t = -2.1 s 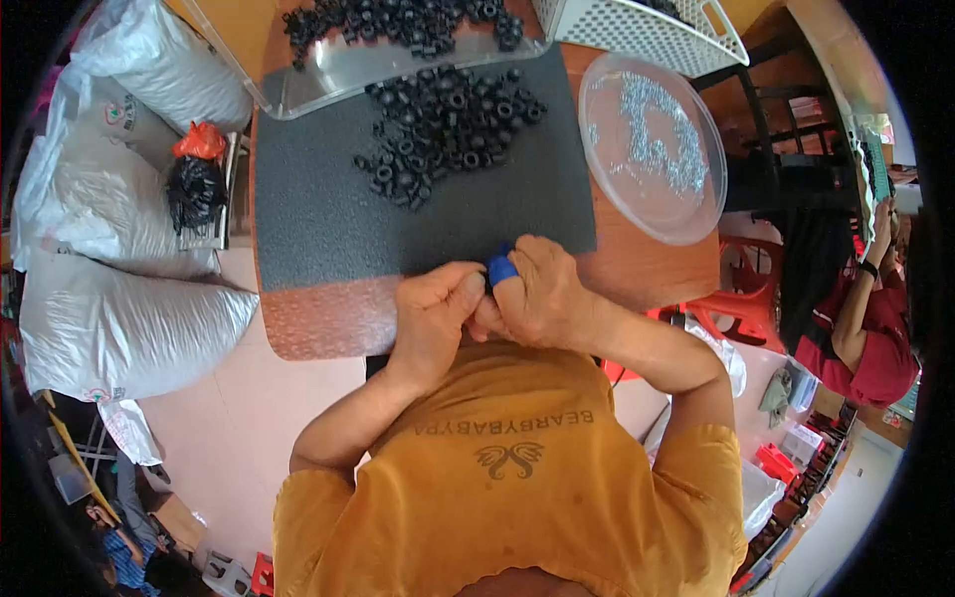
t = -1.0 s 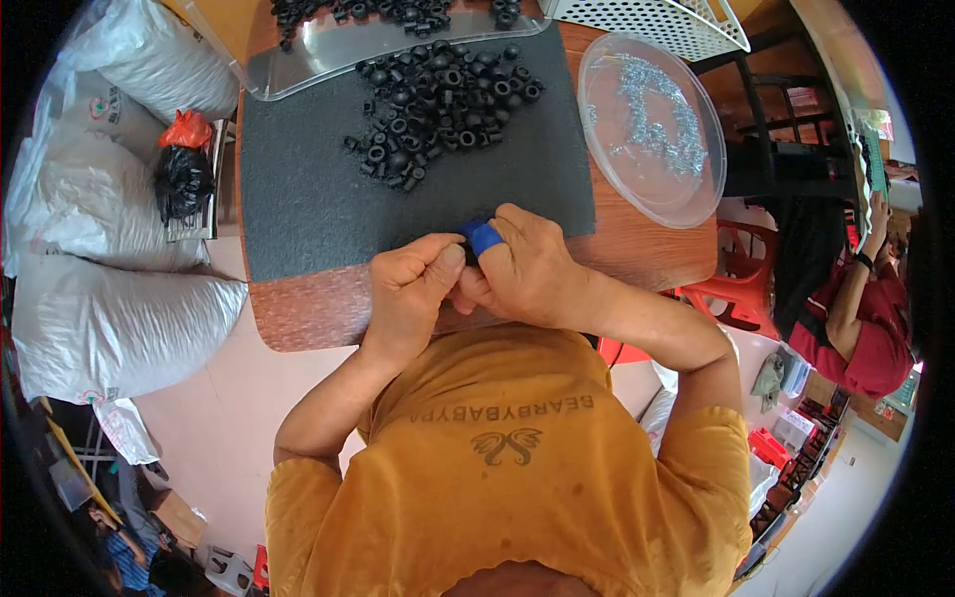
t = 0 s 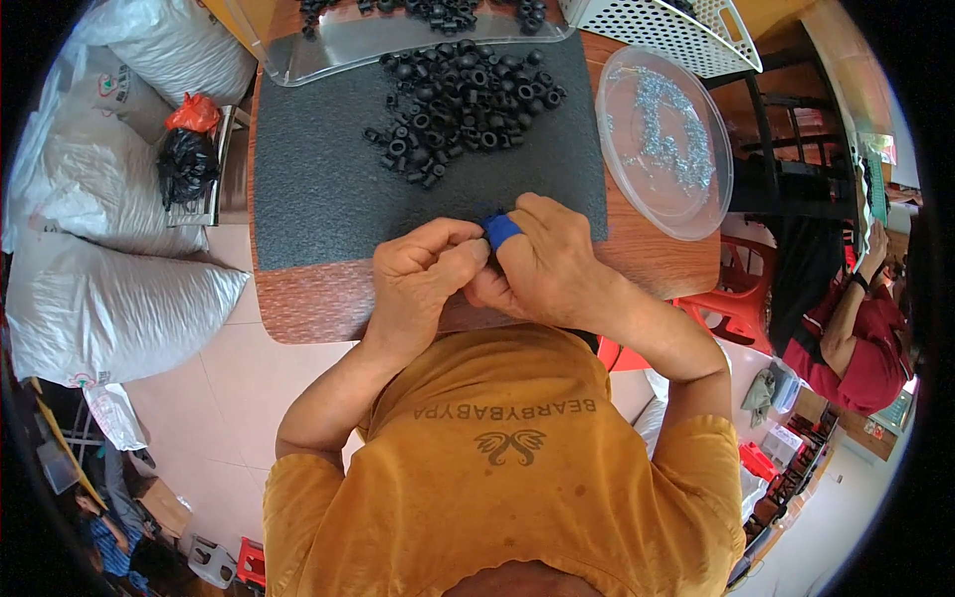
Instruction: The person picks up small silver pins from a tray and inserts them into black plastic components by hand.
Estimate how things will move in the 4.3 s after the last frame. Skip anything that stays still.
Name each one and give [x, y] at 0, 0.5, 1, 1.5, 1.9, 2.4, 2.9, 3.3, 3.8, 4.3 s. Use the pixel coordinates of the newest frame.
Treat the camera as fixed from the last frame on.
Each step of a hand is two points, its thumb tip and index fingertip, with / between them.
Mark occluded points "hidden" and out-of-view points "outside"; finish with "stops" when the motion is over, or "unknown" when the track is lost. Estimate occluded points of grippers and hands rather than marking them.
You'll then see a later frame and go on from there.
round black plastic cap: hidden hidden hidden hidden hidden hidden [468, 204] [483, 231] [489, 233] [478, 236]
left hand: [473, 241]/[484, 244] [479, 250]/[495, 263] [469, 255]/[487, 253] [335, 165]/[331, 150] [431, 165]/[427, 138] [425, 162]/[439, 135] [452, 185]/[450, 165] [470, 226]/[476, 201] [485, 234]/[495, 211] [474, 232]/[480, 221]
right hand: [485, 263]/[516, 260] [491, 274]/[525, 266] [484, 261]/[525, 260] outside/[743, 11] [593, 112]/[613, 113] [551, 173]/[577, 176] [493, 215]/[510, 178] [505, 239]/[516, 204] [544, 229]/[556, 215] [649, 166]/[662, 160]

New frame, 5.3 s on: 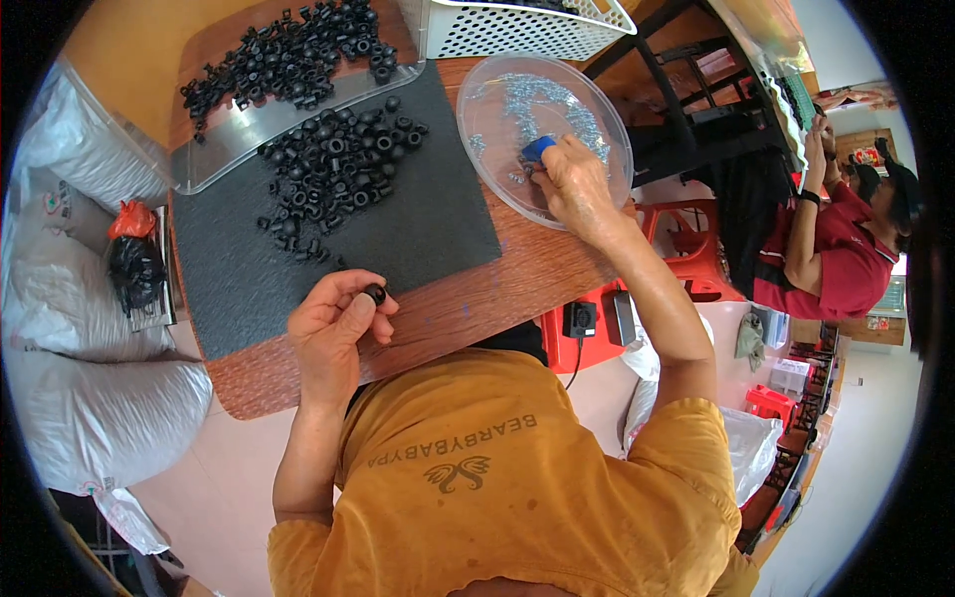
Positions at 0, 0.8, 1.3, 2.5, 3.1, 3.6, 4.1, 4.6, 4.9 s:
round black plastic cap: [375, 294] [386, 297] [390, 305] [328, 314] [339, 299] [361, 308] [373, 307] [372, 308] [366, 295]
small black plastic fitting: hidden hidden hidden hidden [356, 314] [379, 300] [389, 300] [390, 306] [393, 295]
small silver pin: hidden [402, 302] [397, 307] [332, 312] hidden hidden hidden hidden [370, 292]
left hand: [367, 294]/[375, 280] [385, 304]/[386, 282] [391, 314]/[390, 291] [324, 320]/[329, 304] [335, 304]/[342, 284] [354, 314]/[366, 292] [365, 311]/[378, 290] [361, 314]/[373, 295] [362, 299]/[369, 283]
right hand: [541, 177]/[550, 169] [416, 301]/[412, 279] [404, 302]/[408, 281] [365, 273]/[368, 259] [370, 324]/[363, 302] [398, 304]/[389, 269] [404, 302]/[398, 271] [402, 312]/[393, 297] [400, 309]/[398, 293]

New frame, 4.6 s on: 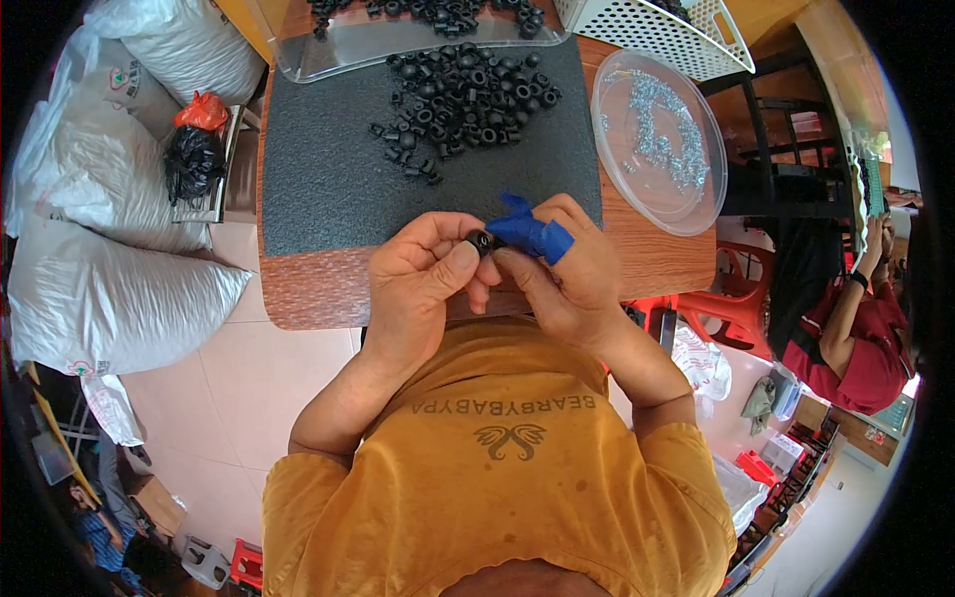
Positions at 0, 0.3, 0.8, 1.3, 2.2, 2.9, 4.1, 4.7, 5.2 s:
left hand: [468, 244]/[482, 230] [471, 230]/[478, 217] [475, 237]/[475, 220] [481, 248]/[488, 227] [482, 254]/[480, 227] [482, 250]/[484, 227] [483, 244]/[487, 240] [481, 249]/[495, 259] [479, 249]/[499, 264]
right hand: [506, 256]/[508, 236] [505, 251]/[512, 234] [496, 257]/[510, 243] [522, 245]/[530, 226] [506, 252]/[522, 235] [508, 250]/[513, 236] [491, 270]/[516, 261] [497, 268]/[530, 262] [486, 276]/[526, 271]

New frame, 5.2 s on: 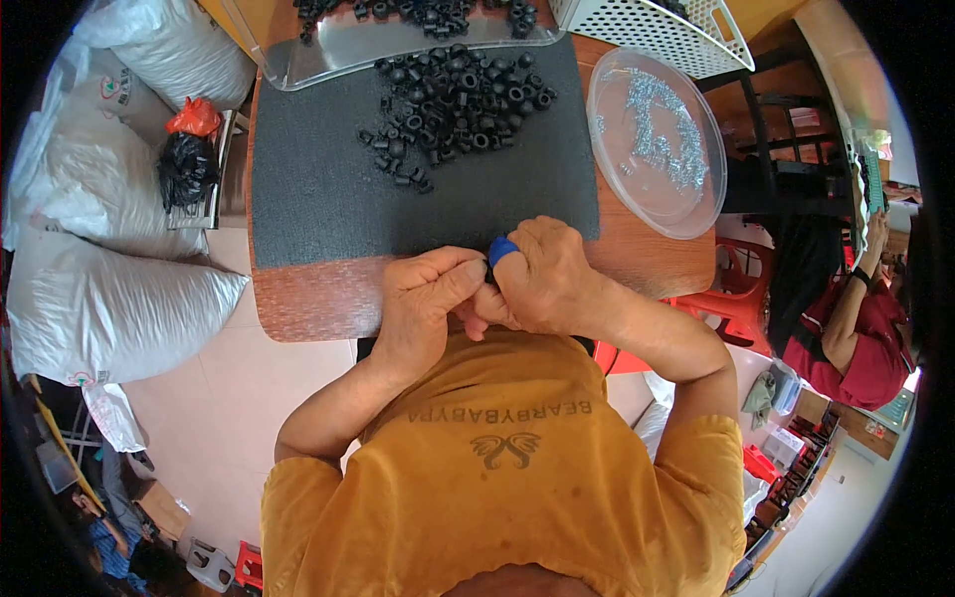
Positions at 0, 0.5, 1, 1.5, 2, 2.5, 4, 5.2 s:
round black plastic cap: hidden hidden hidden hidden hidden hidden [503, 244] [485, 200]
left hand: [473, 259]/[494, 272] [470, 245]/[488, 251] [469, 249]/[487, 256] [352, 193]/[364, 187] [394, 161]/[381, 140] [404, 153]/[401, 140] [499, 247]/[507, 230] [492, 212]/[489, 186]
right hand: [481, 284]/[522, 279] [483, 275]/[512, 268] [490, 284]/[509, 272] [667, 11]/[693, 27] [634, 72]/[657, 84] [589, 162]/[606, 162] [540, 235]/[557, 233] [535, 214]/[541, 190]

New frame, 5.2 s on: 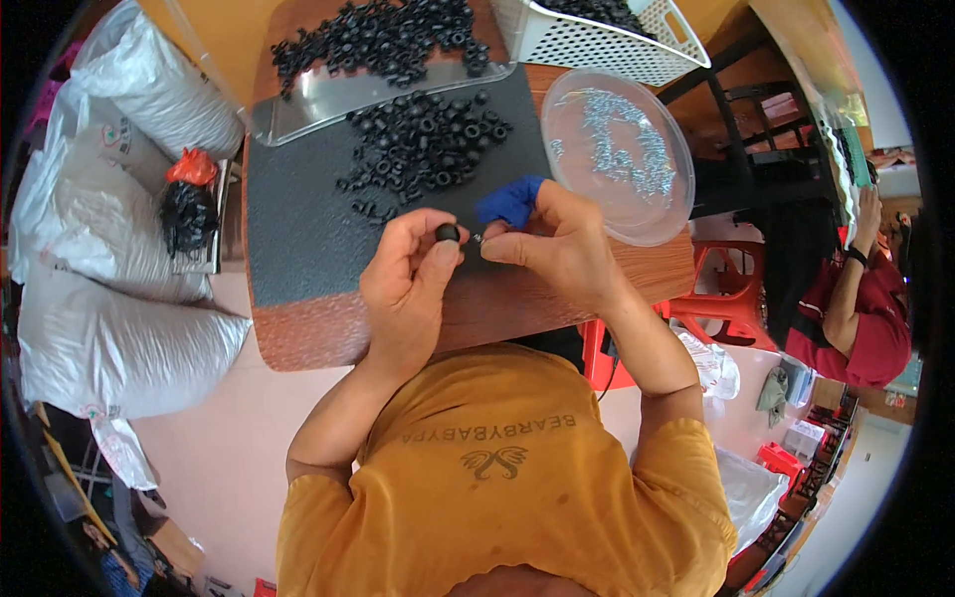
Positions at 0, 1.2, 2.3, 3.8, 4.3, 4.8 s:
round black plastic cap: [446, 234] [426, 216] [437, 242] [376, 280] [404, 257] [420, 253]
small silver pin: [477, 237] hidden [450, 239] [381, 278] [395, 274] [409, 270]
left hand: [452, 244]/[449, 222] [427, 222]/[418, 205] [431, 243]/[439, 229] [371, 282]/[376, 266] [401, 262]/[406, 248] [418, 258]/[425, 247]
right hand: [494, 242]/[498, 220] [443, 230]/[454, 212] [461, 246]/[465, 225] [403, 230]/[408, 223] [416, 281]/[413, 262] [434, 293]/[417, 271]

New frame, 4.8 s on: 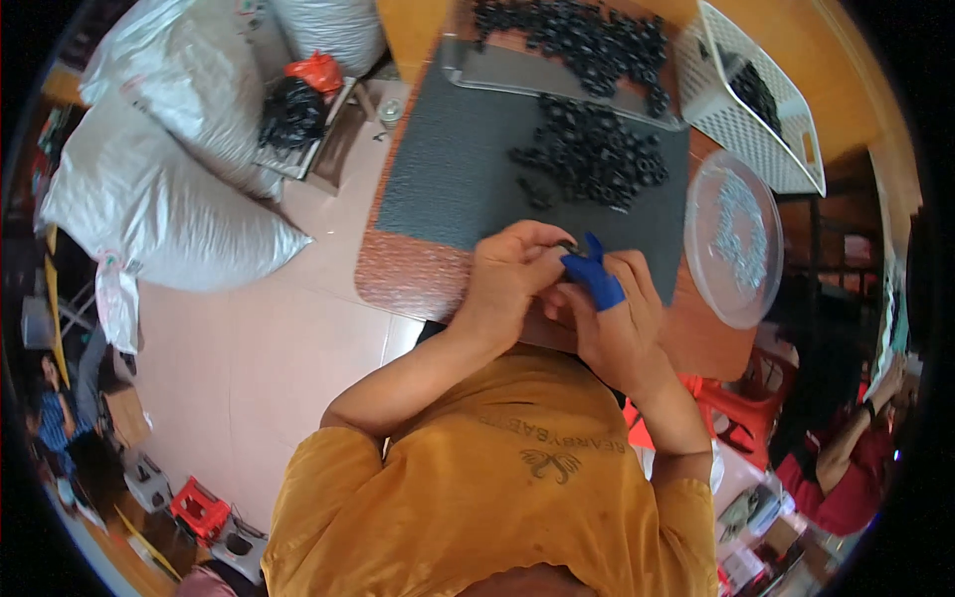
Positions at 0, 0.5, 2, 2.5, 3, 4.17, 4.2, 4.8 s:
round black plastic cap: [566, 248] [571, 261] [578, 270] [580, 275] [580, 283] [588, 290] stops
small black plastic fitting: hidden [596, 269] [596, 275] [596, 277] [591, 286] hidden hidden [594, 293]
left hand: [564, 251]/[570, 244] [566, 260]/[576, 251] [576, 279]/[582, 256] [579, 284]/[582, 261] [579, 292]/[583, 270] [580, 288]/[584, 290] [580, 287]/[584, 289] [581, 285]/[586, 281]
right hand: [571, 288]/[576, 263] [606, 276]/[622, 256] [600, 283]/[620, 266] [597, 285]/[617, 278] [596, 295]/[604, 283] [598, 311]/[622, 283] [593, 311]/[617, 281] [582, 308]/[607, 308]

